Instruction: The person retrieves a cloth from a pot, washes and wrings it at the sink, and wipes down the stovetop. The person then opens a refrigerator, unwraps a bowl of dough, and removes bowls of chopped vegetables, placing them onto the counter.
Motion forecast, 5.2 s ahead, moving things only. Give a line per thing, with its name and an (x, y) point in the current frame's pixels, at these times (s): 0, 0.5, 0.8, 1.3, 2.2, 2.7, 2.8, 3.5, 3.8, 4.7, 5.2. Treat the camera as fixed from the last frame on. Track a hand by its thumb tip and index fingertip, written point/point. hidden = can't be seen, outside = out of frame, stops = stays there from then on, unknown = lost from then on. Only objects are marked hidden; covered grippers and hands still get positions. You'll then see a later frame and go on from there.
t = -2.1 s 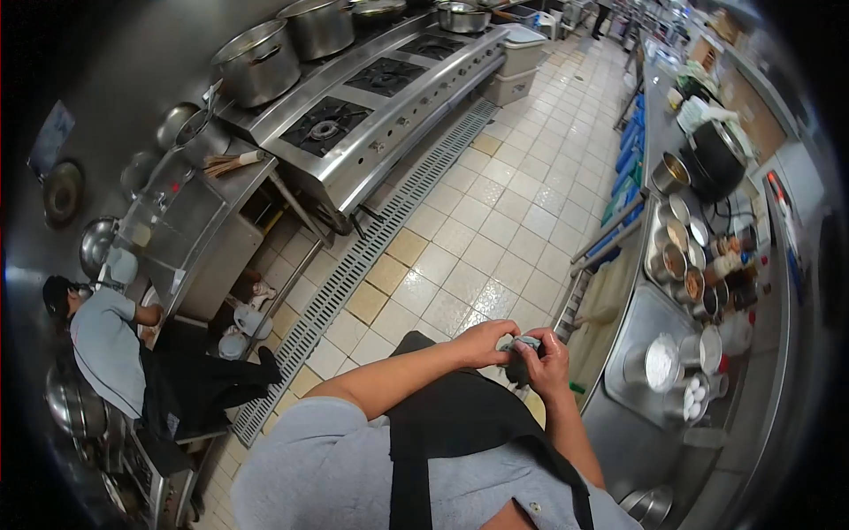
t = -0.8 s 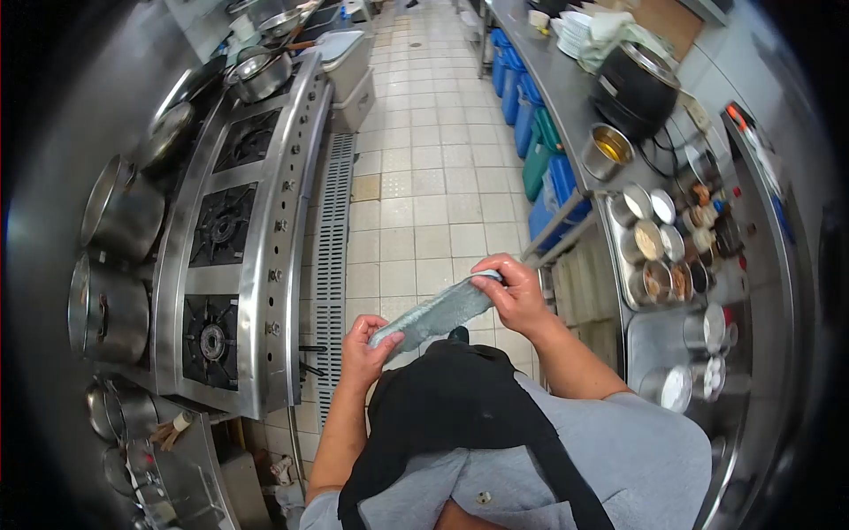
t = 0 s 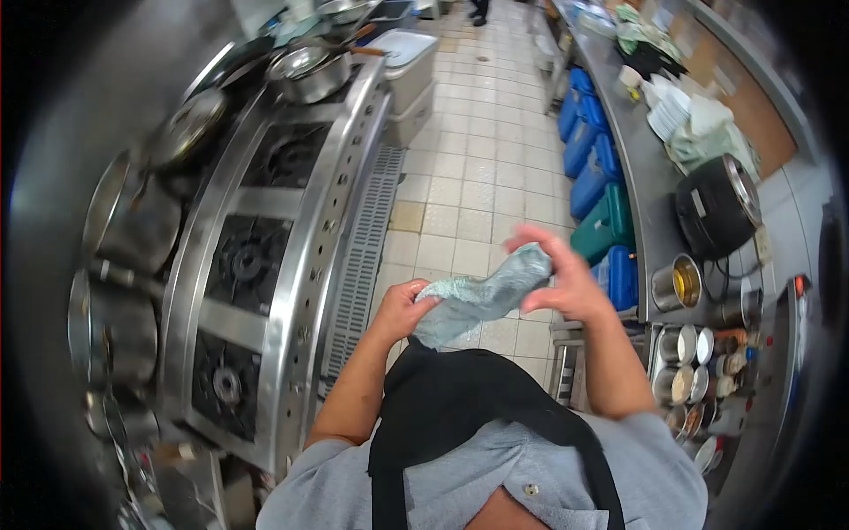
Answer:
light blue cloth: (478, 297) (531, 224) (519, 202) (530, 153) (643, 80) (636, 139) (642, 131) (639, 153) (635, 146) (359, 124) (320, 170)
left hand: (439, 299)/(440, 297) (470, 202)/(470, 201) (488, 173)/(490, 176) (506, 130)/(508, 134) (633, 49)/(635, 52) (612, 113)/(609, 115) (628, 104)/(625, 105) (635, 152)/(646, 157) (641, 142)/(646, 151) (525, 163)/(525, 173) (553, 228)/(552, 236)
right hand: (523, 279)/(526, 253) (654, 198)/(631, 190) (574, 214)/(545, 217) (579, 174)/(553, 177) (692, 110)/(695, 110) (646, 176)/(647, 177) (664, 170)/(665, 171) (609, 153)/(609, 160) (592, 141)/(591, 151) (362, 122)/(351, 132) (343, 173)/(328, 175)

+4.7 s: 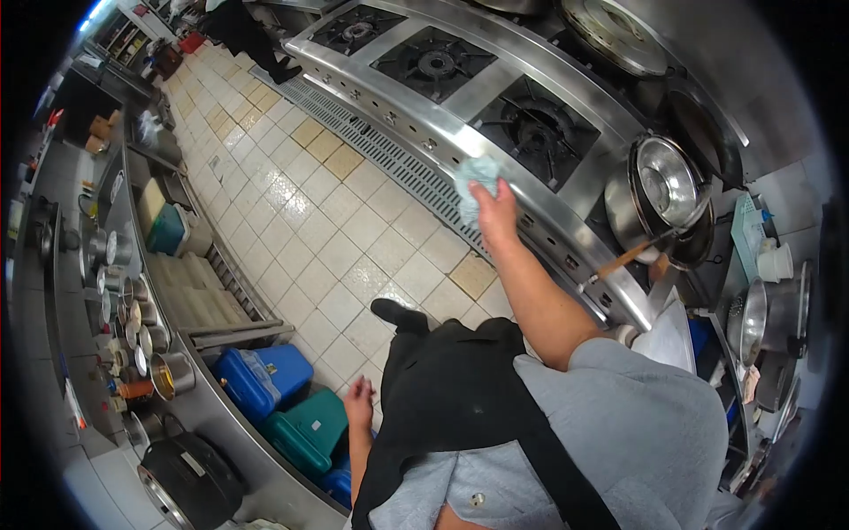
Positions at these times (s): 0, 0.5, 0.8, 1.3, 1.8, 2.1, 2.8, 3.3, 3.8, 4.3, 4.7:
light blue cloth: (476, 184) (489, 153) (467, 131) (486, 83) (516, 67) (485, 50) (392, 27) (400, 96) (571, 161) (535, 76) (481, 45)
left hand: (368, 382)/(365, 378) (314, 364)/(313, 359) (285, 245)/(283, 246) (325, 213)/(323, 214) (310, 181)/(310, 188) (286, 161)/(286, 166) (257, 195)/(259, 202) (295, 146)/(294, 152) (321, 156)/(319, 161) (269, 172)/(271, 178) (231, 190)/(235, 194)
right hand: (469, 183)/(474, 173) (472, 175)/(480, 160) (460, 153)/(456, 138) (485, 97)/(482, 83) (513, 75)/(522, 67) (483, 44)/(497, 46) (387, 41)/(390, 33) (404, 115)/(397, 101) (572, 164)/(584, 163) (532, 75)/(545, 80) (481, 37)/(491, 42)

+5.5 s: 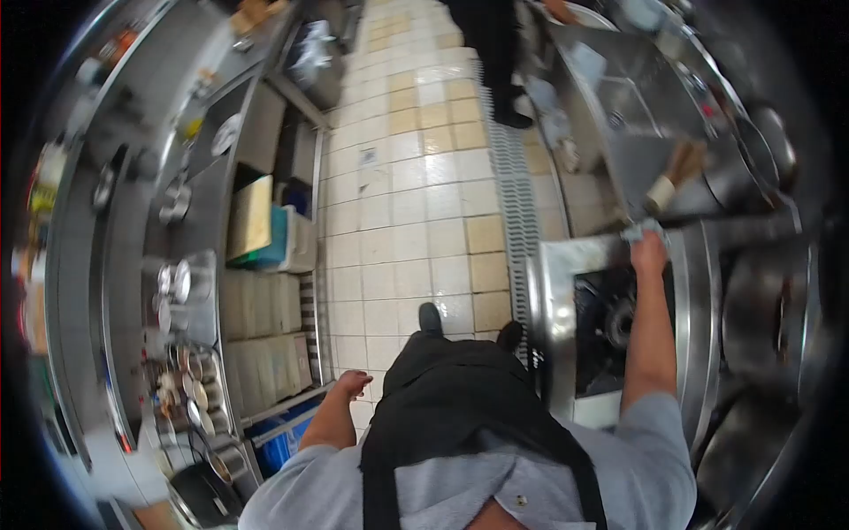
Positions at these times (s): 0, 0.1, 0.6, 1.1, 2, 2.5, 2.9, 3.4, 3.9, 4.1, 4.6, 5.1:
light blue cloth: (645, 236) (626, 236) (529, 339) (591, 398) hidden hidden hidden hidden hidden hidden hidden hidden
small steel bowl of dark sauce: (243, 44) (243, 44) (243, 44) (243, 44) (243, 44) (243, 44) (243, 44) (243, 44) (243, 44) (238, 48) (216, 66) (216, 66)
refrigerator door: hidden hidden hidden hidden (334, 0) (334, 0) (334, 0) (334, 0) (334, 0) (334, 0) (334, 0) outside
left hand: (373, 378)/(367, 381) (372, 372)/(366, 376) (339, 296)/(339, 294) (357, 333)/(355, 334) (303, 229)/(304, 234) (308, 153)/(309, 158) (297, 102)/(299, 107) (270, 28)/(269, 37) (249, 32)/(253, 39) (241, 34)/(245, 40) outside outside
right hand: (638, 240)/(642, 234) (619, 243)/(622, 235) (555, 337)/(559, 324) (596, 367)/(614, 362) (495, 258)/(501, 261) (452, 102)/(462, 104) (392, 53)/(399, 54) (439, 62)/(444, 64) outside outside outside outside

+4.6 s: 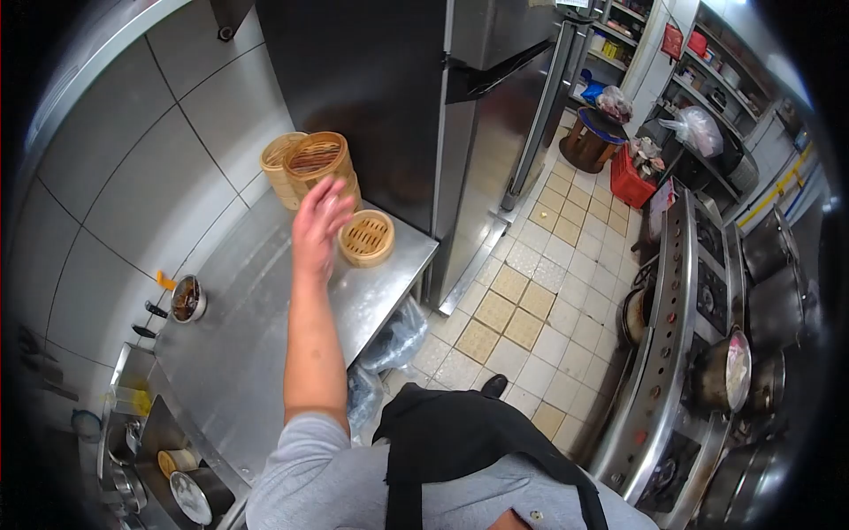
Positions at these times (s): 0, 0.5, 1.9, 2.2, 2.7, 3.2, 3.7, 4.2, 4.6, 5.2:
refrigerator door: (484, 172) (480, 163) (579, 147) stops
steel bowl of pale crumbs: hidden hidden (449, 71) (424, 80) (419, 81) (448, 78) (477, 117) (468, 287) (351, 383) (294, 367)
clear plastic bag: hidden hidden (448, 73) (423, 81) (422, 82) (454, 81) (484, 123) (473, 295) (360, 389) (302, 372)
left hand: (330, 199)/(329, 180) (480, 130)/(435, 121) (441, 69)/(422, 58) (406, 59)/(390, 62) (407, 67)/(401, 71) (433, 75)/(435, 76) (488, 141)/(459, 131) (486, 329)/(453, 322) (381, 415)/(350, 419) (304, 410)/(299, 417)
right hand: (546, 448)/(545, 449) (592, 329)/(592, 327) (619, 216)/(615, 219) (619, 213)/(614, 215) (619, 208)/(613, 210) (619, 207)/(614, 210) (611, 250)/(606, 253) (553, 267)/(553, 269) (516, 312)/(515, 314) (359, 342)/(360, 342)

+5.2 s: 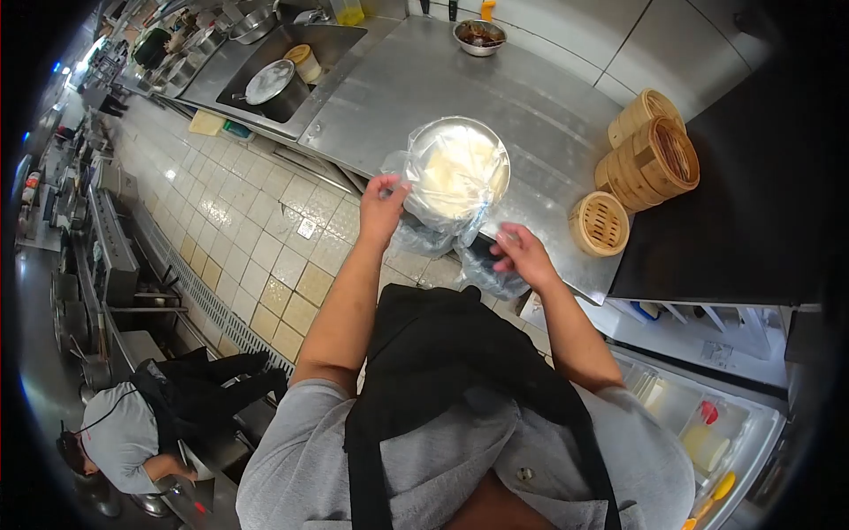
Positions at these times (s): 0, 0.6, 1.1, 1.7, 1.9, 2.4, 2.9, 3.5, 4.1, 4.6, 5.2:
steel bowl of pale crumbs: (456, 167) (462, 169) (462, 169) (462, 169) (462, 169) (462, 169) (460, 169) (462, 171) (466, 172) (473, 179) (490, 199)
clear plastic bag: (452, 178) (459, 179) (462, 178) (462, 190) (461, 187) (451, 180) (441, 161) (452, 169) (453, 165) (461, 162) (469, 168)
left hand: (409, 185)/(399, 180) (402, 169)/(393, 158) (463, 208)/(461, 200) (402, 177)/(403, 166) (398, 152)/(406, 145) (421, 179)/(417, 163) (378, 131)/(370, 124) (422, 212)/(421, 195) (421, 194)/(419, 191) (406, 161)/(413, 159) (428, 165)/(435, 170)
right hand: (500, 239)/(498, 239) (508, 222)/(510, 225) (497, 216)/(502, 211) (543, 199)/(534, 200) (531, 195)/(529, 194) (453, 219)/(454, 218) (492, 180)/(495, 164) (490, 211)/(488, 204) (482, 207)/(481, 211) (494, 212)/(492, 207) (517, 220)/(516, 206)

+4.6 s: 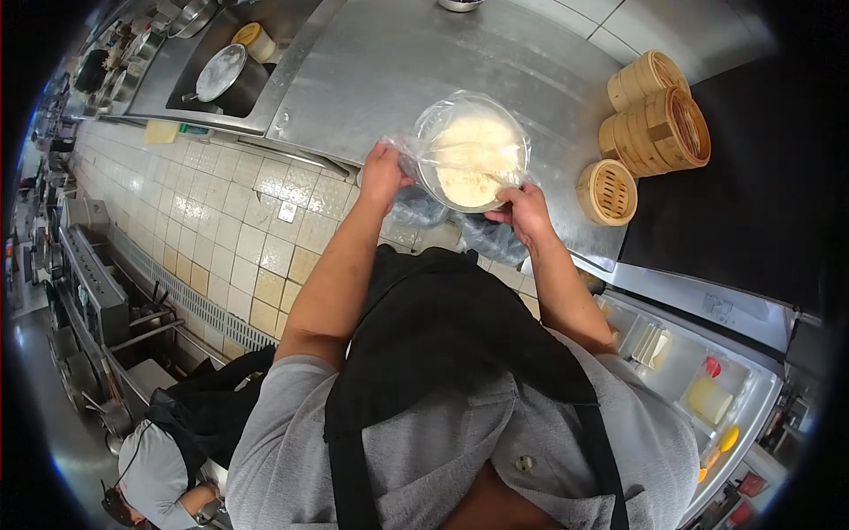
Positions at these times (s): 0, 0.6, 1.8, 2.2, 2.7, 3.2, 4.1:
steel bowl of pale crumbs: (472, 154) (495, 173) (153, 265) (106, 198) (106, 135) (110, 77) (117, 52)
clear plastic bag: (459, 138) (469, 143) (196, 234) (160, 266) (217, 308) (140, 247) (137, 238)
left hand: (398, 145)/(404, 139) (423, 146)/(431, 149) (182, 252)/(184, 246) (148, 294)/(150, 291) (206, 326)/(214, 326) (124, 264)/(128, 268) (127, 253)/(129, 260)
right hand: (502, 192)/(497, 183) (527, 197)/(523, 180) (205, 230)/(199, 223) (151, 167)/(149, 165) (133, 121)/(138, 115) (123, 71)/(130, 66) (131, 44)/(138, 37)

